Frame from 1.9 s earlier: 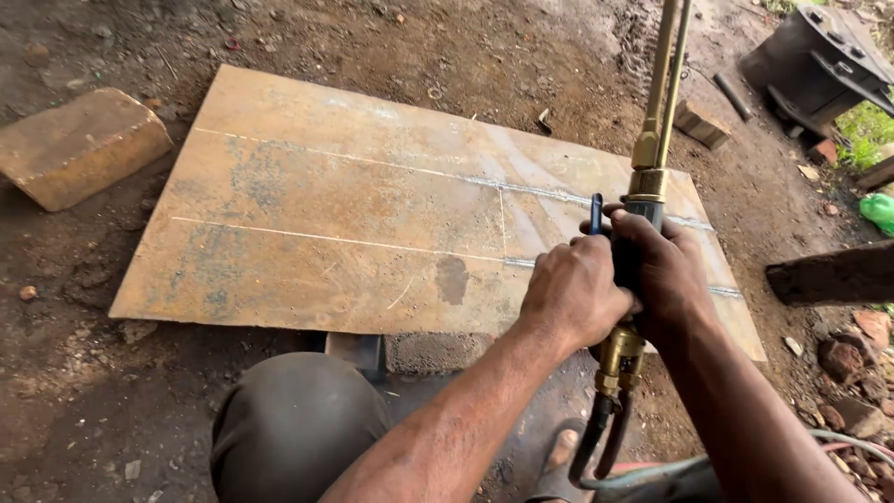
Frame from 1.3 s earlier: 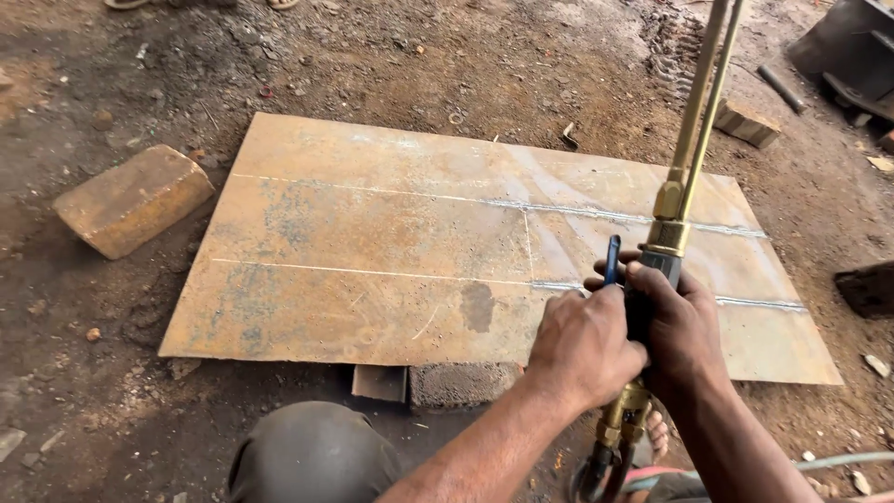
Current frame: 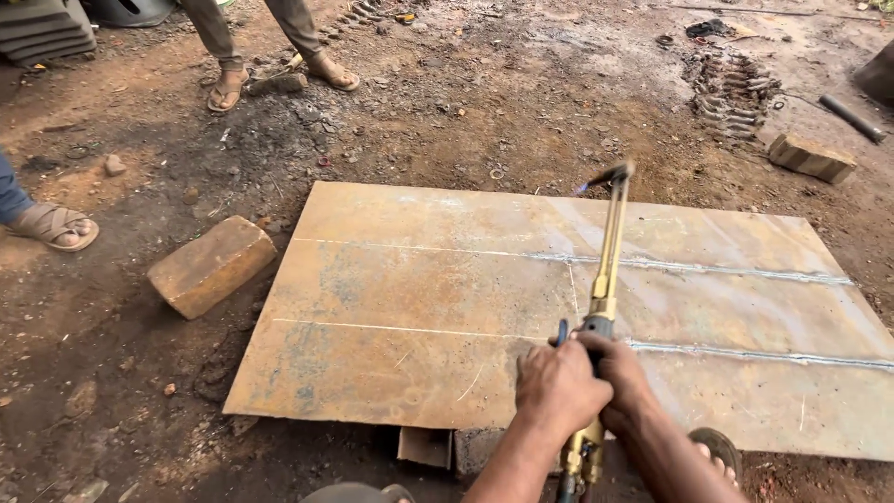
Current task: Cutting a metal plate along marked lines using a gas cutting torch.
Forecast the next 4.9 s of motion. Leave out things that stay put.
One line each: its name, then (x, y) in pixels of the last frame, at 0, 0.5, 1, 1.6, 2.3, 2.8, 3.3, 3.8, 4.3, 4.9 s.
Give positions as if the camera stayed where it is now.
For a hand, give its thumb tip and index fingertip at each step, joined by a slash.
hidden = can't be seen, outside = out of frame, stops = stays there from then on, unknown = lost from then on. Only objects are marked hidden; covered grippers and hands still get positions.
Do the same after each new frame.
brass gas cutting torch: (602, 307) (554, 315) stops
left hand: (596, 395)/(581, 385) (549, 380)/(537, 373) (549, 383)/(532, 369) (550, 382)/(532, 371) (552, 382)/(534, 373) stops
right hand: (576, 333)/(568, 337) (533, 339)/(529, 338) (530, 334)/(527, 341) stops

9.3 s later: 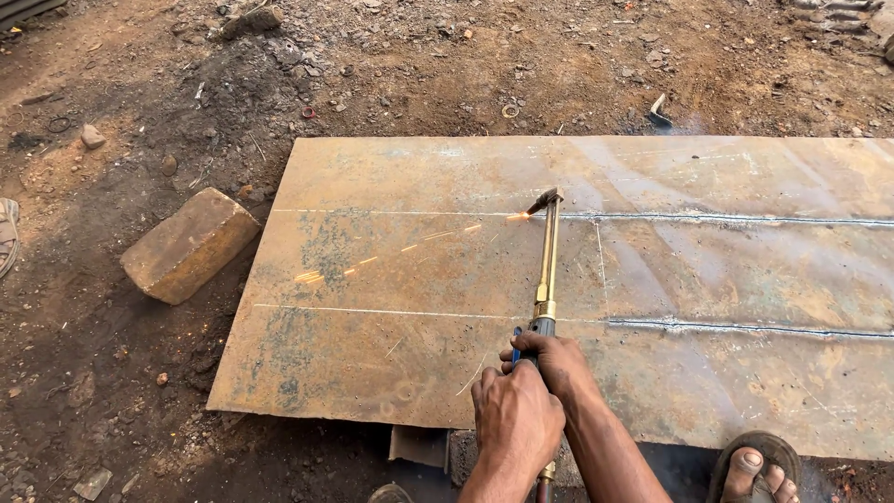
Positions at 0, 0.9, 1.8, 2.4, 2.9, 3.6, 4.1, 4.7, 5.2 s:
brass gas cutting torch: (545, 309) (542, 307) (539, 306) (538, 307) (536, 306) (533, 307) (531, 307) stops
right hand: (520, 340)/(516, 345) (517, 338)/(514, 344) (514, 340)/(511, 344) (512, 341)/(511, 342) (511, 341)/(510, 343) (507, 342)/(506, 345) stops

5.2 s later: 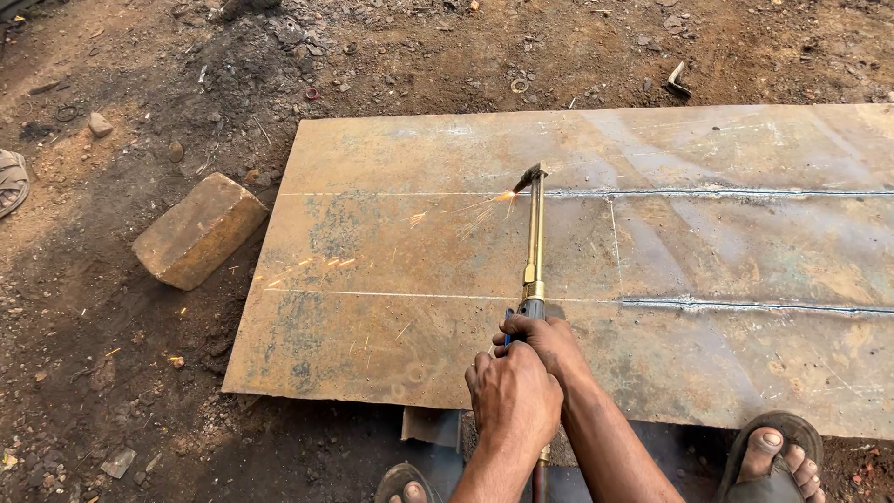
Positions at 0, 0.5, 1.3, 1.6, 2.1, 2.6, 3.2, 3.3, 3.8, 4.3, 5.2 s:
brass gas cutting torch: (532, 291) (530, 289) (528, 290) (527, 289) (526, 290) (523, 289) (521, 289) (520, 288) stops
left hand: (539, 376)/(523, 373) (538, 377)/(520, 371) (536, 377)/(517, 371) (536, 378)/(518, 372) (536, 378)/(516, 371) (536, 377)/(515, 372) (533, 376)/(514, 372) (532, 377)/(512, 372) (530, 375)/(506, 367) stops

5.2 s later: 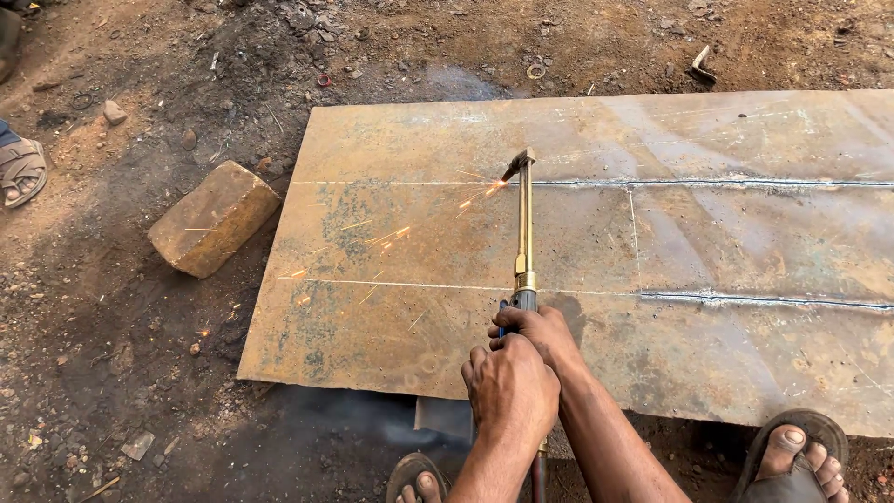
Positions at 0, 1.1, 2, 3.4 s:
brass gas cutting torch: (524, 281) (520, 280) (517, 280) outside
left hand: (537, 367)/(514, 363) (534, 365)/(511, 361) (529, 367)/(508, 361) (785, 412)/(743, 348)
right hand: (502, 314)/(503, 318) (499, 315)/(499, 320) (497, 314)/(498, 318) outside

